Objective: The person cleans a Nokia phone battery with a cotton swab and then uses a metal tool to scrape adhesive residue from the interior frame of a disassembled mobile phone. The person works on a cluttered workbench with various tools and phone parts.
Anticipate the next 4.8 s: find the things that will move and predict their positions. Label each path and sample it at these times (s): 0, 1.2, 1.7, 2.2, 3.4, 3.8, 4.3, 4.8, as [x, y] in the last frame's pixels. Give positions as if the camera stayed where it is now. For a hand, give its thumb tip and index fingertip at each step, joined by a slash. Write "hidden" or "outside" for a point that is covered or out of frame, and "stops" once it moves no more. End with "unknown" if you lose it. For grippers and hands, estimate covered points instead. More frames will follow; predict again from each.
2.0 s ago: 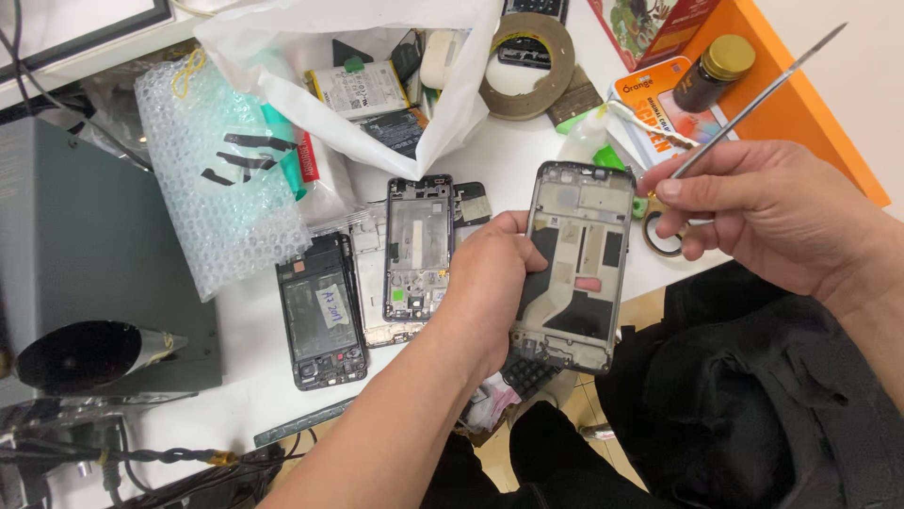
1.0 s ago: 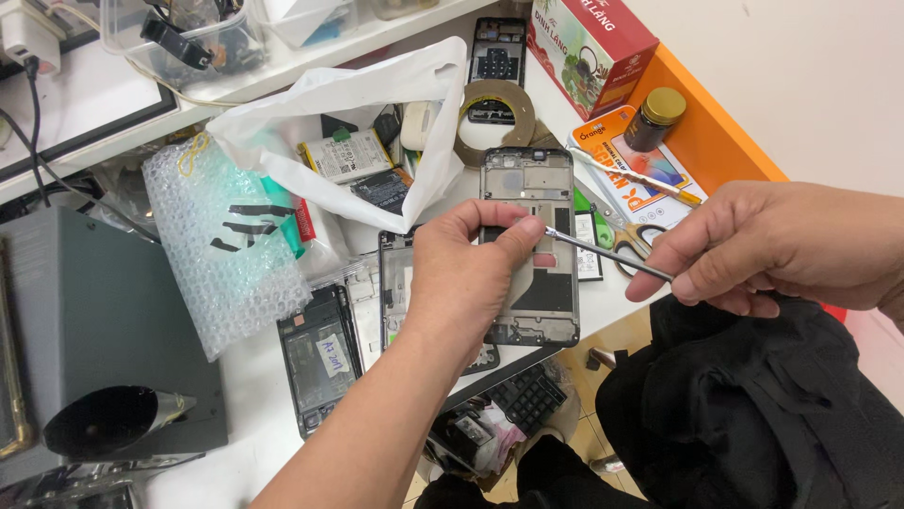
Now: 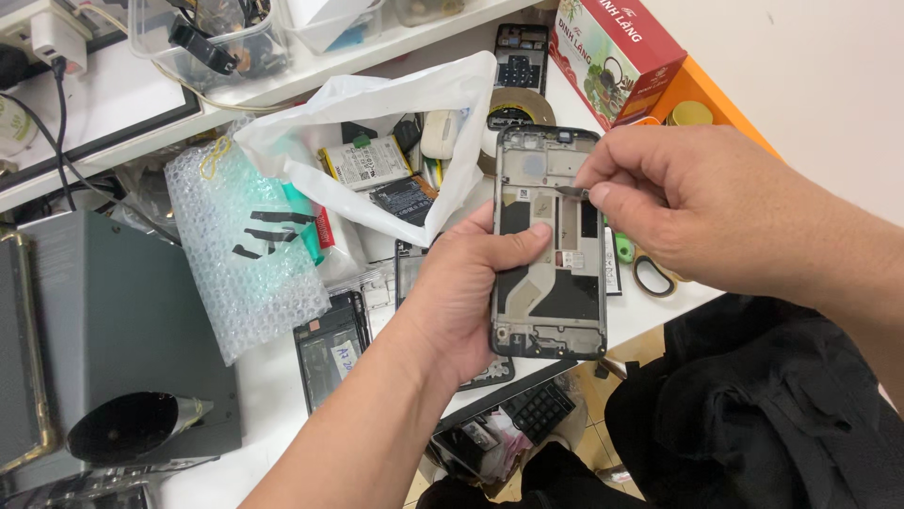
phone mid-frame: [549, 242] [541, 234] [545, 209] [538, 225] [468, 202] [462, 201] [465, 200] [460, 191]
thin blade tool with yellow end: [600, 199] [578, 178] [583, 169] [567, 182] [529, 248] [520, 251] [535, 277] hidden
left hand: [548, 225]/[560, 195] [509, 195]/[542, 183] [538, 236]/[550, 182] [492, 165]/[550, 174] [331, 139]/[469, 113] [326, 145]/[458, 119] [328, 150]/[458, 127] [327, 127]/[462, 110]
right hand: [594, 200]/[590, 202] [576, 188]/[560, 183] [584, 183]/[571, 174] [575, 189]/[560, 179] [540, 254]/[533, 253] [526, 254]/[520, 260] [509, 270]/[512, 264] [525, 234]/[525, 245]

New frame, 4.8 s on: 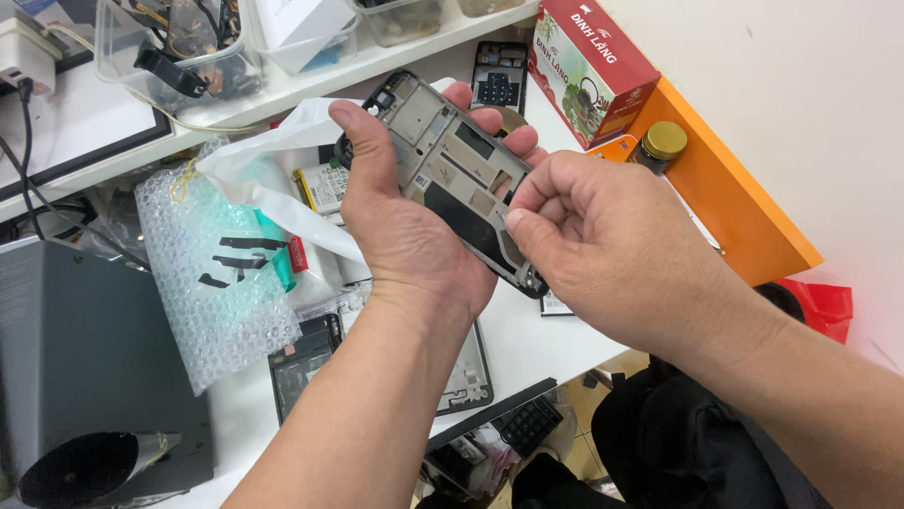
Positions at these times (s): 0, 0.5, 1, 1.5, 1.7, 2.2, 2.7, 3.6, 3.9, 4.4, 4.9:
phone mid-frame: [452, 181] [453, 178] [459, 179] [465, 181] [467, 183] [481, 172] [487, 189] [492, 177] [484, 182] stops
thin blade tool with yellow end: hidden hidden hidden hidden hidden [546, 218] [608, 289] [629, 281] [628, 276] [636, 279] [634, 283]
left hand: [322, 111]/[456, 102] [331, 108]/[463, 99] [347, 106]/[467, 103] [362, 105]/[480, 112] [363, 102]/[489, 114] [332, 57]/[501, 73] [339, 68]/[513, 74] [339, 60]/[516, 75] [344, 80]/[521, 84] [332, 65]/[521, 73] [338, 76]/[521, 84]
right hand: [515, 225]/[515, 237] [513, 241]/[526, 256] [518, 247]/[532, 259] [516, 251]/[536, 265] [513, 251]/[539, 266] [537, 218]/[541, 230] [536, 241]/[556, 265] [513, 220]/[555, 272] [515, 214]/[553, 263] [518, 222]/[553, 263] [524, 237]/[544, 267]

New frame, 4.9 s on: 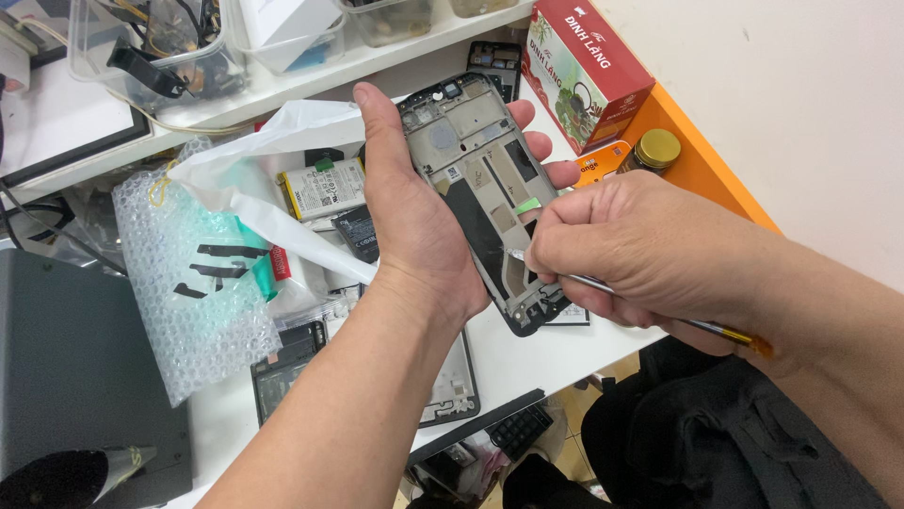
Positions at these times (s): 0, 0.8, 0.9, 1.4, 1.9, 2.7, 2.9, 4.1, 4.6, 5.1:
phone mid-frame: [489, 202] [491, 201] [493, 194] [496, 196] [499, 203] [485, 222] [468, 247] outside outside outside
thin blade tool with yellow end: [638, 300] [633, 303] [641, 300] [639, 308] [646, 310] [634, 324] [633, 369] hidden hidden outside
left hand: [349, 104]/[522, 110] [357, 106]/[521, 117] [356, 84]/[521, 95] [368, 102]/[526, 112] [376, 100]/[534, 118] [365, 113]/[519, 138] [319, 128]/[498, 150] outside unknown
right hand: [528, 255]/[548, 285] [527, 245]/[543, 278] [536, 253]/[551, 278] [531, 251]/[547, 281] [538, 255]/[554, 286] [532, 268]/[549, 301] [525, 299]/[547, 336] outside unknown

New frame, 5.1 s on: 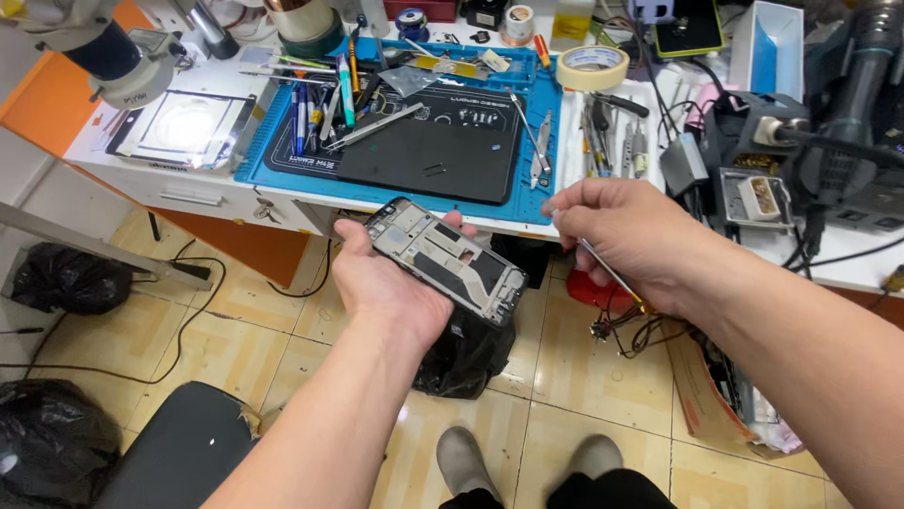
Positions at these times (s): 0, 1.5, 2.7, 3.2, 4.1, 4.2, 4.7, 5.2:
phone mid-frame: [446, 260] [362, 133] [434, 144] [441, 136] stops
thin blade tool with yellow end: [605, 266] [458, 81] stops
silver double-ended metal spudger: [528, 130] [528, 130] [543, 100] [519, 125] [516, 110] [520, 116] [524, 119] [530, 122]
left hand: [336, 223]/[419, 196] [329, 96]/[356, 106] [391, 151]/[383, 146] [406, 163]/[402, 116] [420, 171]/[423, 138] stops
right hand: [554, 223]/[545, 224] [448, 162]/[454, 151] [544, 107]/[555, 110] [523, 107]/[519, 103] [487, 140]/[495, 137] [484, 151]/[494, 147] [480, 157]/[489, 153] [478, 160]/[488, 158]

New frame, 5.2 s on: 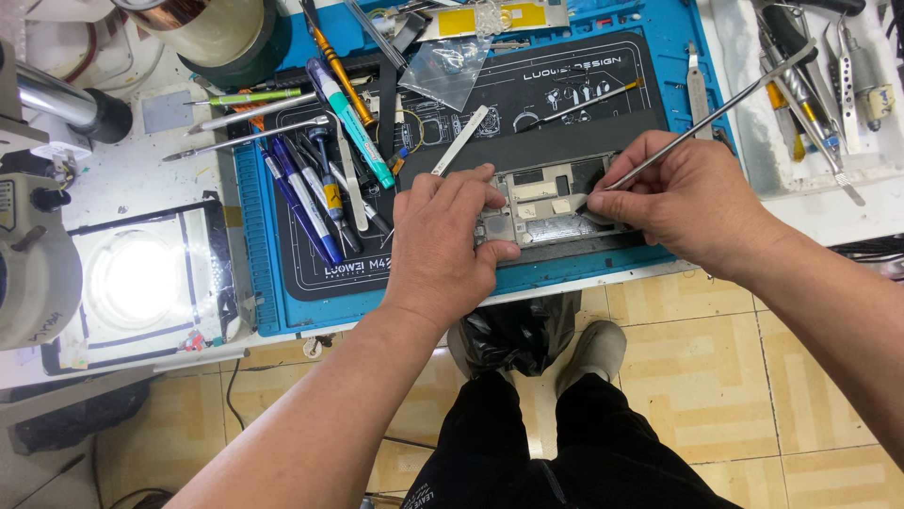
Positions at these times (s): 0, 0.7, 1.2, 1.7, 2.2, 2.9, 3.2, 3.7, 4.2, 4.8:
silver double-ended metal spudger: [696, 127] [707, 127] [714, 141] [709, 162] [696, 142] [694, 133] [693, 128] [696, 72] stops
dark-tipped long metal scraper: [816, 140] [816, 140] [816, 140] [816, 140] [816, 140] [816, 140] [816, 140] [809, 123] [803, 110] [773, 51]
right hand: [597, 202]/[611, 192] [598, 194]/[613, 186] [598, 198]/[615, 194] [591, 211]/[608, 207] [591, 212]/[607, 205] [588, 208]/[604, 199] [593, 204]/[606, 188] [682, 137]/[699, 128] [804, 165]/[817, 162] [648, 143]/[650, 141]

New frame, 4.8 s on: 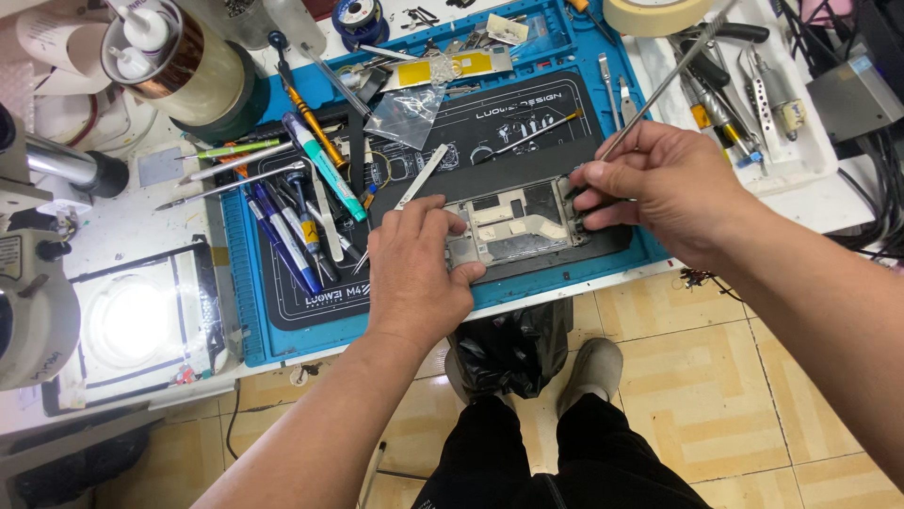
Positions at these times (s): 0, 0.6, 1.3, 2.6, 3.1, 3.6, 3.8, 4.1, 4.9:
dark-tipped long metal scraper: [664, 88] [597, 142] [614, 138] [626, 145] [632, 157] [639, 173] [629, 185] [630, 203] [635, 195]
right hand: [594, 168]/[597, 165] [547, 216]/[560, 201] [546, 222]/[556, 212] [550, 227]/[562, 219] [553, 230]/[565, 224] [549, 230]/[561, 226] [545, 234]/[556, 229] stops

